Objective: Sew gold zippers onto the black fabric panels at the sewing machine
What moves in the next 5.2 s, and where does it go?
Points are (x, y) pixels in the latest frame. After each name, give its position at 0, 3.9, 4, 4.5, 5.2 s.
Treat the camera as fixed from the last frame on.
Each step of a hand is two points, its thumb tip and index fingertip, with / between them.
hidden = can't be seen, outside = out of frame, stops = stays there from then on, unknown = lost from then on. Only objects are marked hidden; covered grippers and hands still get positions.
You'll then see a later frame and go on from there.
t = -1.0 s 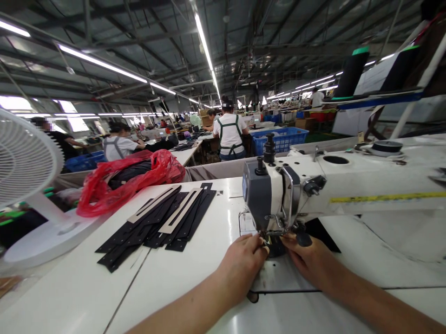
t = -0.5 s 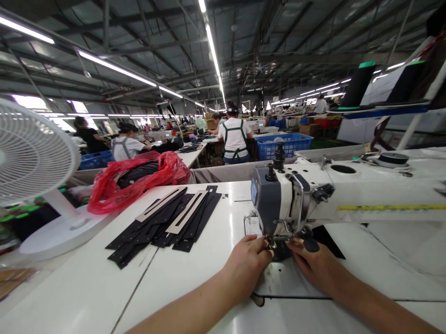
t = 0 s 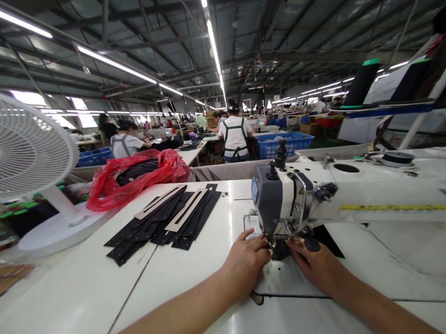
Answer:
black fabric panel with gold zipper: (318, 236) (338, 300) (319, 284) (323, 276) (326, 276)
left hand: (268, 255)/(274, 258) (276, 274)/(278, 266) (272, 266)/(275, 260) (266, 252)/(271, 254) (273, 259)/(277, 258)

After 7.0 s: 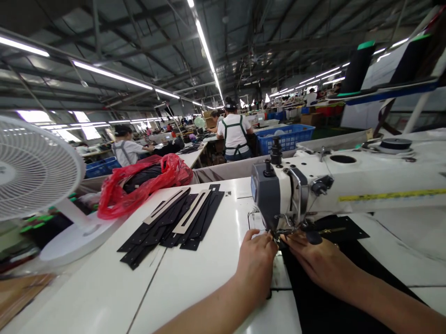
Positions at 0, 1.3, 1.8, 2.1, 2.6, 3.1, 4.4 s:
black fabric panel with gold zipper: (331, 260) (330, 297) (321, 289) (340, 290) (325, 286) (330, 288) (331, 298)
left hand: (273, 245)/(277, 252) (283, 263)/(294, 255) (287, 253)/(293, 250) (279, 258)/(283, 261) (276, 277)/(280, 276) (278, 275)/(279, 279) (285, 272)/(290, 266)
right hand: (296, 247)/(284, 245) (350, 251)/(337, 263) outside/(332, 319) (286, 317)/(273, 278) (330, 240)/(318, 237) (329, 231)/(335, 241) (299, 265)/(285, 248)

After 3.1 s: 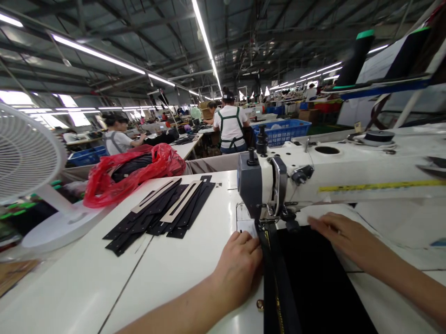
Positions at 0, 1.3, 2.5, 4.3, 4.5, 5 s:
black fabric panel with gold zipper: (307, 274) (306, 283) (309, 271) (314, 273) (311, 265) (313, 272)
left hand: (259, 262)/(260, 265) (266, 259)/(271, 254) (269, 289)/(276, 282) (272, 300)/(282, 286) (272, 309)/(280, 282) (270, 317)/(278, 305)
right hand: (311, 222)/(316, 232) (280, 253)/(268, 237) (302, 312)/(284, 288) outside/(288, 321) (304, 303)/(293, 309) (283, 285)/(272, 280)

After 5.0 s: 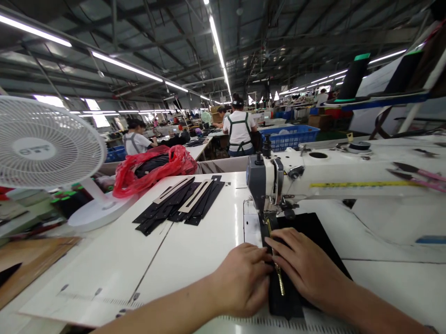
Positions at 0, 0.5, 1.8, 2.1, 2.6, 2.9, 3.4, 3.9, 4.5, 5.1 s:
black fabric panel with gold zipper: (305, 252) (303, 247) (287, 233) (287, 228) (294, 228) (292, 231) (288, 229) (296, 230) (295, 226) (289, 223)
left hand: (269, 284)/(276, 277) (274, 266)/(276, 246) (264, 232)/(264, 233) (263, 230)/(264, 231) (271, 246)/(276, 239) (271, 243)/(276, 240) (266, 245)/(264, 231) (267, 241)/(269, 243) (264, 238)/(266, 237) (264, 232)/(265, 233)
right hand: (281, 260)/(272, 258) (283, 260)/(272, 239) (274, 224)/(267, 221) (275, 221)/(268, 220) (275, 222)/(278, 228) unknown

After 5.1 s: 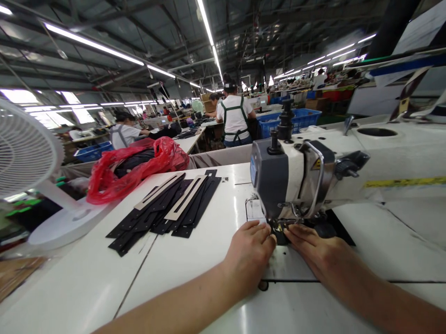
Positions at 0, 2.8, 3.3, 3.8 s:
black fabric panel with gold zipper: (310, 230) (341, 259) (334, 267) (335, 266)
left hand: (277, 244)/(278, 243) outside/(348, 288) (274, 247)/(279, 241) (278, 247)/(280, 245)

